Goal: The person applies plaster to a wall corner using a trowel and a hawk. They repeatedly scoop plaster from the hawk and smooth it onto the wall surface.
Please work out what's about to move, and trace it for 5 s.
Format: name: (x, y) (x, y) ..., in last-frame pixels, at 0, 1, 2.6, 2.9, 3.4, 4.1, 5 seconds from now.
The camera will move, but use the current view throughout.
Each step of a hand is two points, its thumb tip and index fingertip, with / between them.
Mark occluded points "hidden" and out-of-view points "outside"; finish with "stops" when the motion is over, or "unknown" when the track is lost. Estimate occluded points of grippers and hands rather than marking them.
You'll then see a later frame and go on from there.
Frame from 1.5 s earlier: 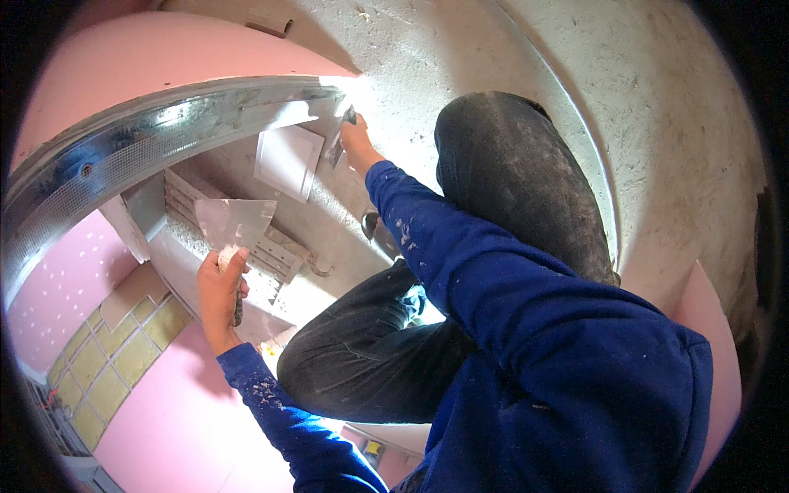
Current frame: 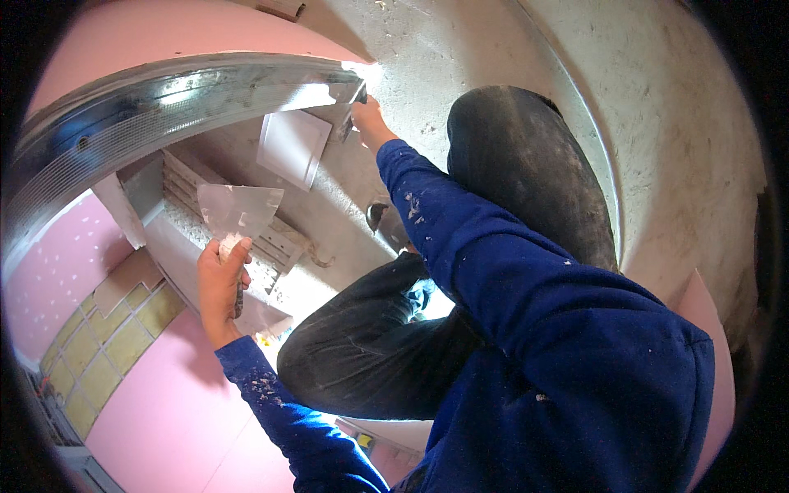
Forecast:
wide steel putty knife with handle: (237, 222) (239, 226) (240, 224) (248, 221) (249, 248) (251, 209) (129, 214)
rectangular metal scraper with black grip: (354, 108) (348, 90) (320, 91) (334, 162) (281, 215) (322, 196) hidden
left hand: (249, 238)/(241, 249) (250, 242)/(244, 251) (253, 241)/(246, 251) (260, 242)/(257, 244) (255, 275)/(258, 259) (271, 250)/(260, 225) (143, 218)/(150, 216)
right hand: (352, 104)/(347, 96) (349, 102)/(346, 93) (316, 103)/(318, 93) (327, 145)/(319, 138) (322, 219)/(266, 221) (312, 171)/(315, 167) unknown

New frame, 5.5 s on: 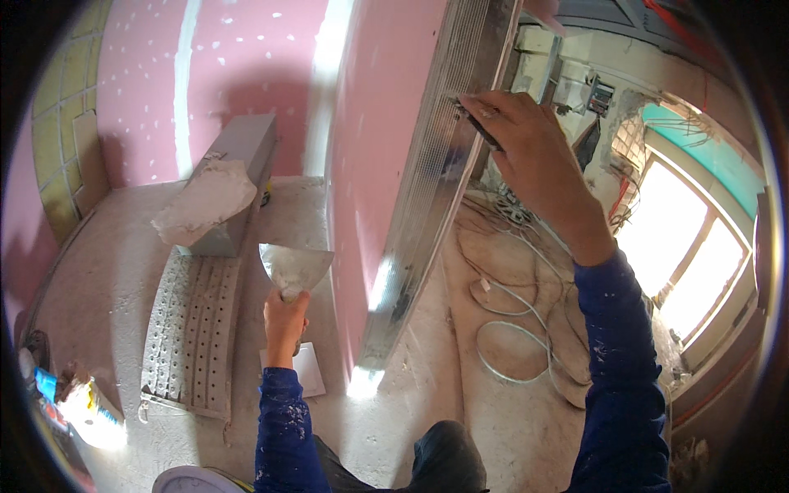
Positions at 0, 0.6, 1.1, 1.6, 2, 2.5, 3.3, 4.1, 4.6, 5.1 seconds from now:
wide steel putty knife with handle: (293, 275) (297, 275) (293, 274) (294, 275) (298, 275) (297, 273) (294, 272) (288, 271) (267, 376) (332, 491)
rectangular metal scraper with black grip: (483, 121) (488, 126) (487, 123) (483, 99) (460, 176) (460, 136) (445, 252) (397, 388) (381, 418) outside
left hand: (304, 293)/(297, 296) (307, 296)/(298, 299) (304, 296)/(293, 300) (305, 296)/(294, 299) (309, 294)/(298, 298) (308, 293)/(295, 294) (303, 295)/(291, 297) (298, 290)/(283, 291) (274, 394)/(273, 402) outside
right hand: (498, 143)/(468, 97) (490, 151)/(471, 106) (484, 150)/(465, 106) (493, 127)/(465, 82) (457, 195)/(428, 160) (463, 159)/(427, 125) (435, 273)/(409, 247) (411, 396)/(387, 379) (382, 406)/(386, 413) (555, 450)/(521, 451)

